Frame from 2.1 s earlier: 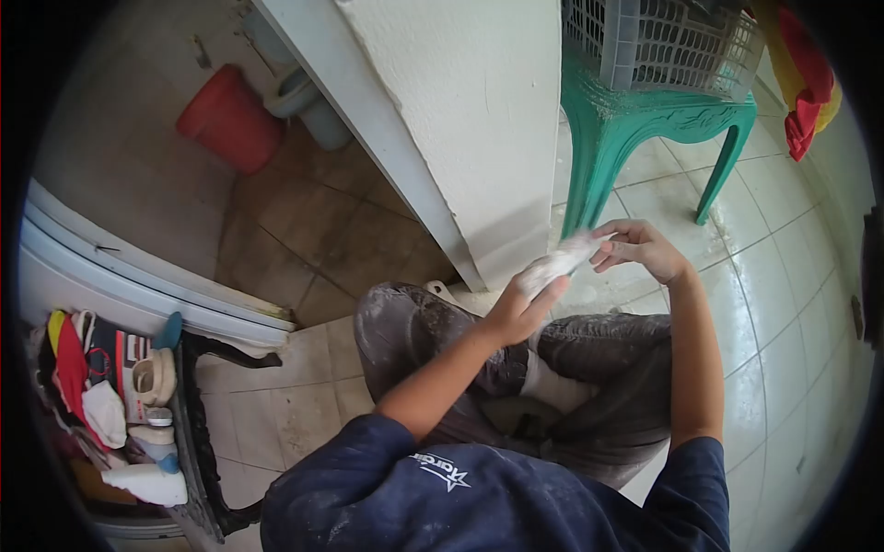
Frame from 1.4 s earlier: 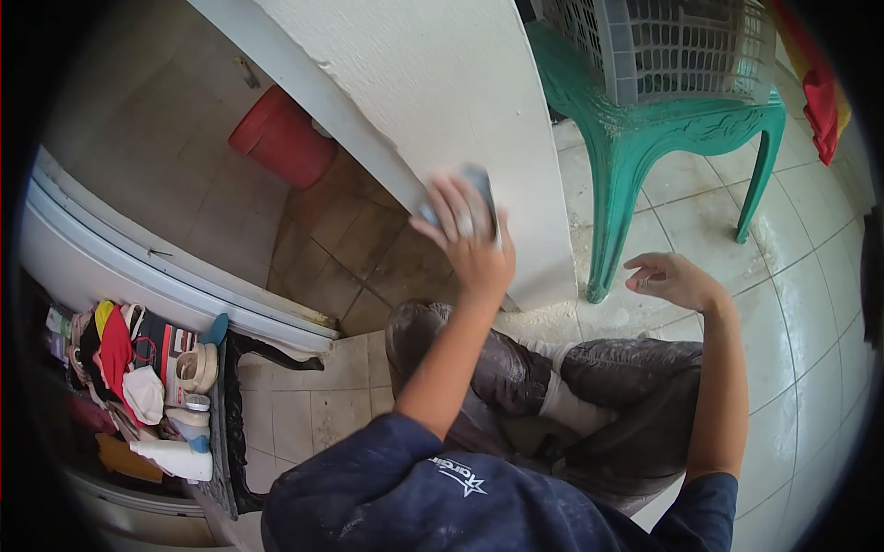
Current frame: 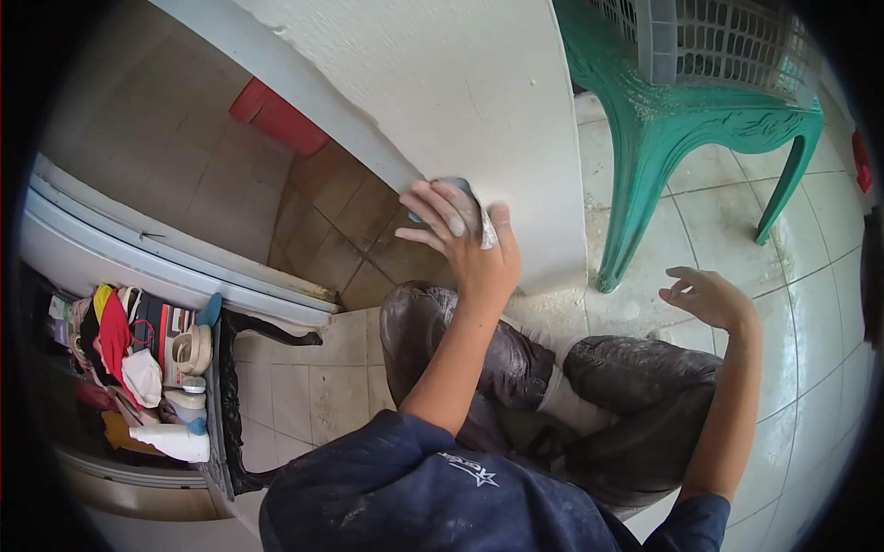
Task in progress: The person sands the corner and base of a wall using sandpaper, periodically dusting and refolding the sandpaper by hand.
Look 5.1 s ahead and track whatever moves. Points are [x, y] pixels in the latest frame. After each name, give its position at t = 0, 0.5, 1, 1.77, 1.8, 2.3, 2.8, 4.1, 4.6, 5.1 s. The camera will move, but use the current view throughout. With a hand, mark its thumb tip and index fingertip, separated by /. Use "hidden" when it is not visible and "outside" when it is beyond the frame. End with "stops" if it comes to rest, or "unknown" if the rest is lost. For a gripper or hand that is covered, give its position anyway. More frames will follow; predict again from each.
folded dusty grey sandpaper: [464, 204] [491, 194] [466, 196] [394, 95] [415, 130] [437, 156] [436, 157] [603, 285] [621, 280] [488, 175]
left hand: [501, 198]/[425, 174] [530, 190]/[451, 166] [505, 198]/[425, 174] [470, 122]/[383, 88] [476, 140]/[399, 104] [490, 159]/[431, 114] [489, 160]/[429, 115] [594, 334]/[602, 254] [527, 224]/[486, 177] [338, 193]/[348, 172]
right hand: [665, 292]/[674, 271] [668, 293]/[679, 274] [667, 293]/[678, 274] [669, 288]/[679, 270] [669, 289]/[679, 270] [668, 291]/[678, 273] [663, 290]/[677, 273] [606, 321]/[598, 289] [618, 293]/[630, 269] [472, 209]/[460, 180]

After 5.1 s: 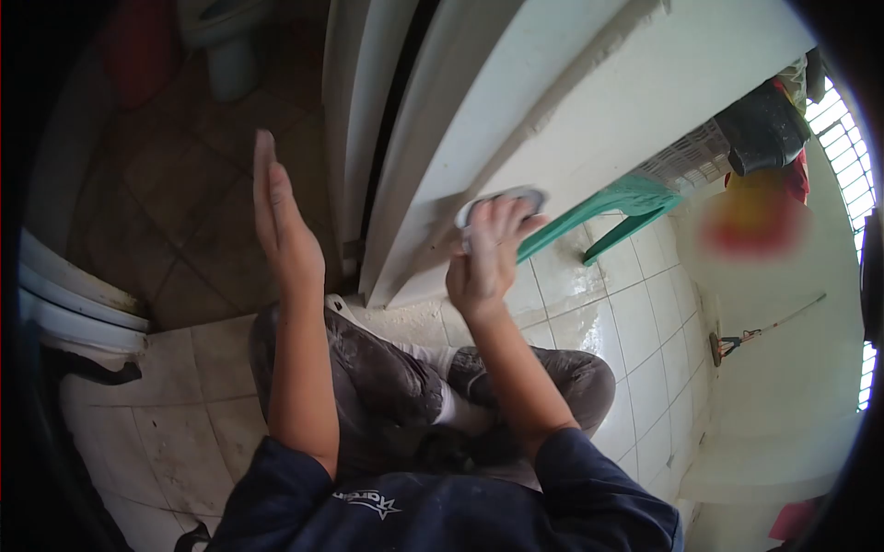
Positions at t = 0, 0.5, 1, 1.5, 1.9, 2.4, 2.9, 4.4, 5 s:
folded dusty grey sandpaper: [500, 207] [513, 204] [469, 246] [469, 240] [438, 261] [467, 252] [471, 247] [552, 169] [536, 212]
right hand: [454, 233]/[470, 203] [482, 232]/[501, 192] [448, 257]/[476, 230] [432, 253]/[464, 221] [421, 270]/[420, 238] [449, 262]/[473, 224] [458, 261]/[468, 227] [508, 184]/[548, 134] [504, 220]/[540, 183]

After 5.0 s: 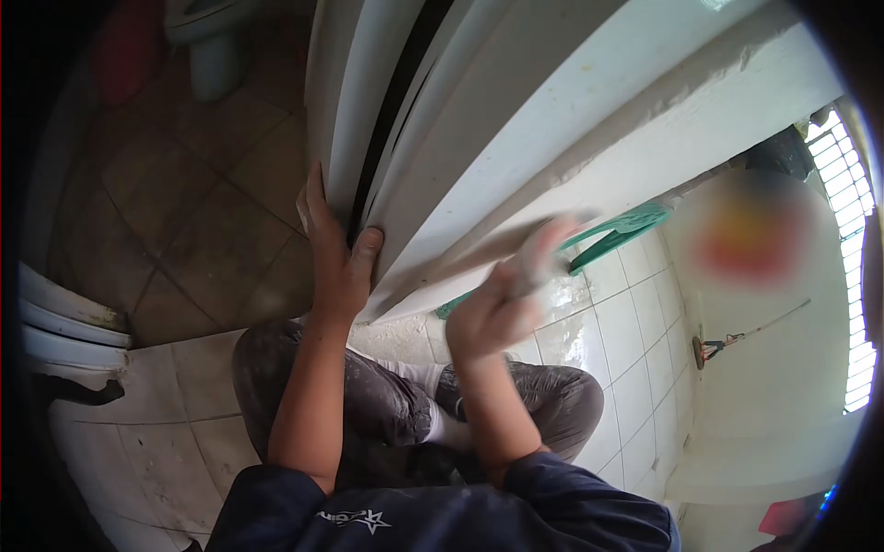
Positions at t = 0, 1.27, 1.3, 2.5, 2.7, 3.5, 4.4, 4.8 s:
folded dusty grey sandpaper: [541, 251] [664, 200] [630, 222] [632, 218] [508, 275] [603, 231] [630, 211] [631, 216]
right hand: [505, 258]/[547, 221] [608, 210]/[681, 192] [601, 216]/[674, 197] [581, 228]/[637, 200] [489, 277]/[532, 254] [564, 229]/[628, 206] [574, 213]/[638, 192] [581, 214]/[636, 188]

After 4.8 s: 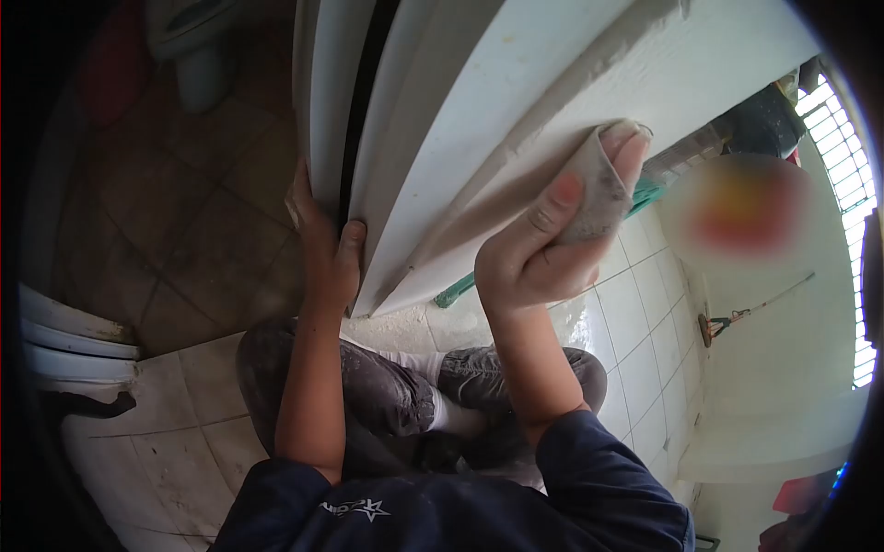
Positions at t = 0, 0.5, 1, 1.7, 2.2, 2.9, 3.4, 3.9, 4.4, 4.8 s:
folded dusty grey sandpaper: [599, 185] [643, 152] [618, 178] [489, 351] [525, 339] [587, 294] [606, 288] [604, 283] hidden hidden
left hand: [366, 226]/[299, 161] [373, 227]/[299, 163] [372, 226]/[298, 166] [364, 221]/[306, 163] [362, 223]/[305, 165] [330, 218]/[301, 174] [325, 217]/[301, 176] [327, 214]/[303, 175] [323, 215]/[305, 172] [344, 220]/[281, 172]
right hand: [548, 187]/[603, 156] [581, 156]/[651, 130] [572, 176]/[635, 147] [517, 338]/[492, 327] [551, 329]/[532, 315] [591, 284]/[587, 276] [619, 288]/[609, 284] stops

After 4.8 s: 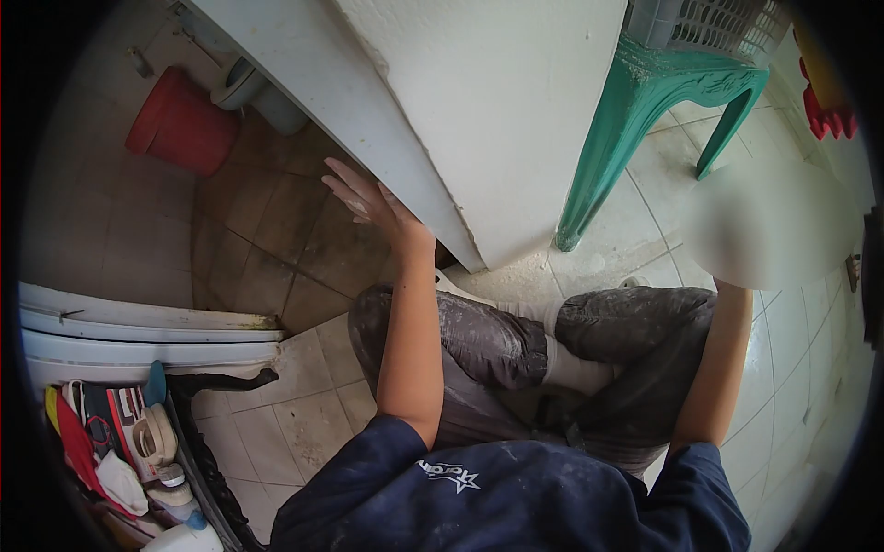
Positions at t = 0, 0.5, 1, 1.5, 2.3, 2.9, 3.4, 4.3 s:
folded dusty grey sandpaper: hidden hidden hidden hidden hidden [697, 200] [544, 193] [558, 193]

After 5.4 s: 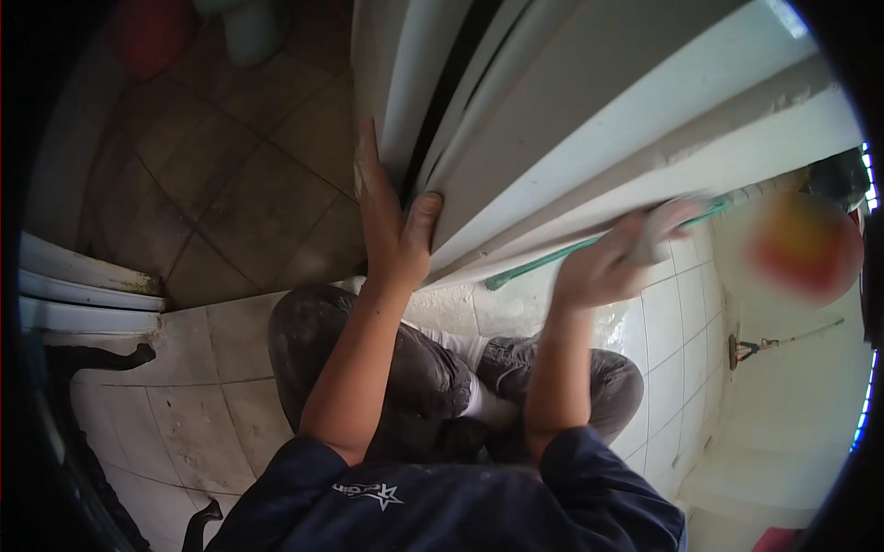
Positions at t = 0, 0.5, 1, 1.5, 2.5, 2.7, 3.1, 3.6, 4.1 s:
folded dusty grey sandpaper: [663, 228] [664, 224] [654, 223] [563, 253] [536, 267] [667, 223] [691, 208] [652, 230] [561, 258]
right hand: [624, 223]/[656, 203] [589, 233]/[628, 210] [581, 241]/[612, 215] [545, 252]/[559, 232] [522, 268]/[539, 241] [615, 225]/[649, 196] [595, 244]/[628, 221] [624, 229]/[658, 203] [549, 262]/[566, 240]

